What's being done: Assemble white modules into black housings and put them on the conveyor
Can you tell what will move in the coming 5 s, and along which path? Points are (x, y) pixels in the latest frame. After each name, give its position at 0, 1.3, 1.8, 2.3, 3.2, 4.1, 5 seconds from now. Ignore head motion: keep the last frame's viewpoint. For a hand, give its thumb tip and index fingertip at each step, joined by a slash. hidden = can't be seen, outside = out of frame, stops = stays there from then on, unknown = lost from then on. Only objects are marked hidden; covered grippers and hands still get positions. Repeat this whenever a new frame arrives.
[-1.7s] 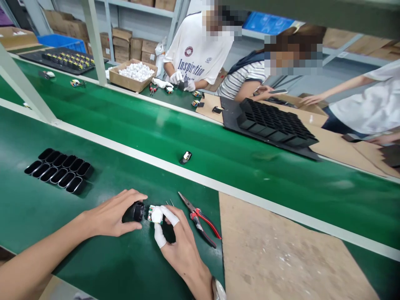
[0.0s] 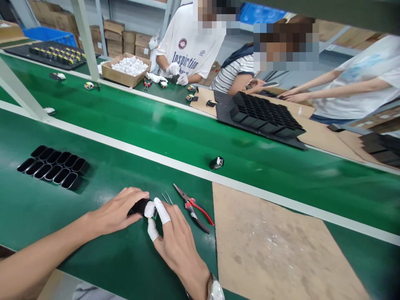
black plastic housing: (139, 208) (133, 213) (134, 213) (134, 207) (148, 212) (139, 214) (139, 215)
white circuit module: (49, 110) (49, 110) (49, 110) (49, 110) (120, 131) (129, 178) (129, 178)
metal tweezers: (168, 200) (168, 200) (168, 200) (168, 200) (171, 201) (159, 215) (155, 210)
left hand: (138, 210)/(148, 196) (137, 217)/(150, 190) (137, 217)/(150, 190) (140, 217)/(151, 187) (124, 136)/(125, 128) (148, 223)/(154, 209) (149, 221)/(153, 212)
right hand: (155, 217)/(155, 198) (148, 218)/(144, 205) (152, 217)/(144, 206) (153, 217)/(148, 208) (178, 205)/(177, 210) (171, 223)/(161, 213) (163, 216)/(155, 214)

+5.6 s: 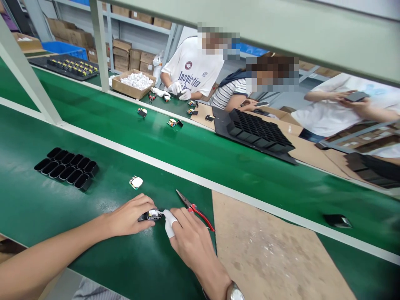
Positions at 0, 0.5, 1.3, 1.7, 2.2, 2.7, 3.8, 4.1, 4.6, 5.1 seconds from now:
black plastic housing: (147, 217) (151, 219) (151, 219) (147, 222) (152, 217) (150, 216) (173, 197) (168, 167) (148, 138) (204, 157)
white circuit module: (154, 214) (155, 219) (156, 219) (155, 220) (159, 217) (160, 216) hidden hidden (150, 136) (206, 154)
metal tweezers: (162, 213) (166, 215) (164, 214) (163, 217) (170, 220) (203, 242) (174, 220) (176, 211) (174, 210) (166, 214)
left hand: (154, 222)/(157, 216) (152, 233)/(162, 201) (152, 234)/(161, 200) (149, 231)/(162, 200) (146, 222)/(160, 204) (149, 222)/(149, 216) (144, 182)/(139, 181) (149, 163)/(144, 158) (140, 137)/(138, 135) (166, 215)/(169, 216)
right hand: (176, 220)/(168, 224) (181, 227)/(171, 229) (177, 226)/(169, 232) (178, 232)/(170, 240) (172, 224)/(170, 214) (162, 225)/(155, 214) (178, 225)/(177, 221) (188, 224)/(178, 220) (186, 225)/(177, 219) (175, 223)/(170, 222)

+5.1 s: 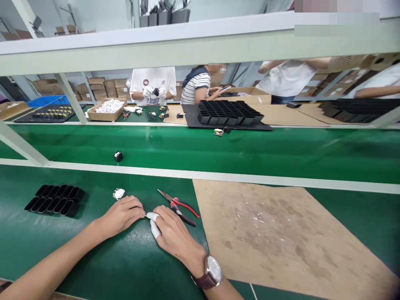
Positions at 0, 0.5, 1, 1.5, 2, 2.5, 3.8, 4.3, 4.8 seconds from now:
white circuit module: (119, 193) (119, 193) (119, 193) (119, 193) (120, 196) (136, 224) (138, 211) stops
black plastic housing: (68, 208) (65, 207) (62, 205) (103, 198) (103, 196) (103, 194) (123, 204) (124, 203) (122, 209)
metal tweezers: (148, 216) (153, 206) (150, 206) (150, 203) stops
left hand: (144, 216)/(148, 216) (85, 187)/(88, 181) (68, 213)/(69, 214) (105, 204)/(104, 207) (117, 200)/(127, 187) (115, 201)/(113, 182) (123, 215)/(127, 189) (126, 212)/(122, 188) (124, 218)/(129, 195)
right hand: (156, 222)/(151, 223) (171, 217)/(160, 212) (169, 214)/(161, 212) (159, 216)/(153, 212) (152, 223)/(146, 222) (141, 231)/(138, 209) (145, 216)/(139, 201) (145, 216)/(139, 202) (132, 239)/(135, 241)

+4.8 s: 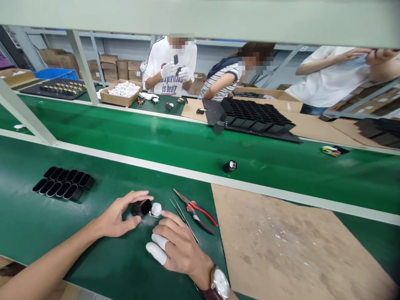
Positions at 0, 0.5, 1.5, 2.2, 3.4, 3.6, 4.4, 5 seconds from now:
black plastic housing: (142, 208) (140, 227) (138, 216) (134, 199) (141, 211) stops
left hand: (141, 217)/(148, 192) (134, 236)/(159, 218) (136, 220)/(152, 206) (140, 207)/(144, 186) (146, 219)/(150, 192) (145, 218)/(148, 190) (144, 217)/(149, 190) (145, 219)/(152, 193)
right hand: (151, 242)/(153, 245) (143, 263)/(148, 272) (155, 223)/(155, 215) (162, 214)/(159, 201) (159, 224)/(157, 208) (158, 223)/(156, 206) stops

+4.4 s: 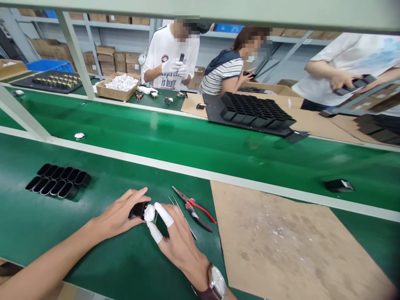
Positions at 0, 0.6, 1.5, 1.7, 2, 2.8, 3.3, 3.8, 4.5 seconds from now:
white circuit module: (149, 213) (148, 213) (144, 215) (145, 218) (146, 218) (147, 221) (145, 221) stops
black plastic housing: (138, 210) (139, 213) (137, 216) (137, 220) (137, 219) (147, 225) (143, 224) (143, 227) (137, 226)
white circuit module: (79, 136) (79, 136) (79, 136) (79, 136) (79, 136) (79, 136) (142, 149) (145, 189) (143, 187)
metal tweezers: (182, 217) (182, 217) (182, 217) (182, 217) (182, 217) (182, 217) (182, 217) (182, 217) (166, 214)
left hand: (142, 216)/(147, 188) (143, 217)/(150, 191) (142, 223)/(150, 193) (144, 228)/(152, 192) (145, 229)/(154, 193) (140, 206)/(151, 182) (143, 154)/(143, 143) (142, 194)/(143, 181) (142, 236)/(155, 213)
right hand: (156, 221)/(155, 203) (154, 222)/(152, 205) (148, 225)/(146, 213) (147, 227)/(145, 210) (146, 229)/(141, 219) (154, 225)/(155, 210) (150, 231)/(145, 220) (151, 229)/(145, 216) (179, 225)/(170, 212)

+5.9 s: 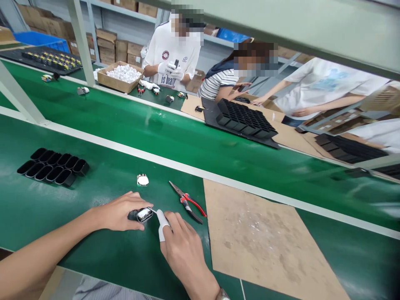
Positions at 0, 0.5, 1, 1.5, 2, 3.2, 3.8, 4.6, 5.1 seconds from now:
white circuit module: (144, 214) (145, 214) (145, 214) (145, 214) (145, 213) (144, 215) (146, 214) (134, 155) (129, 130)
black plastic housing: (138, 215) (137, 215) (136, 214) (136, 214) (136, 214) (134, 215) (144, 216) (137, 175) (129, 133)
metal tweezers: (155, 212) (153, 211) (152, 211) (153, 211) (158, 210) (152, 206) (161, 211) (162, 190) (169, 190)
left hand: (145, 229)/(155, 208) (142, 226)/(155, 206) (141, 223)/(153, 214) (140, 222)/(153, 213) (140, 221)/(151, 214) (141, 218)/(150, 217) (142, 226)/(147, 215) (136, 174)/(131, 171) (132, 134)/(130, 127)
right hand: (170, 228)/(162, 234) (169, 221)/(162, 227) (163, 216)/(160, 225) (165, 220)/(162, 229) (172, 219)/(163, 208) (150, 222)/(142, 210) (167, 213)/(163, 205) (172, 205)/(165, 197) (176, 204)/(169, 189)

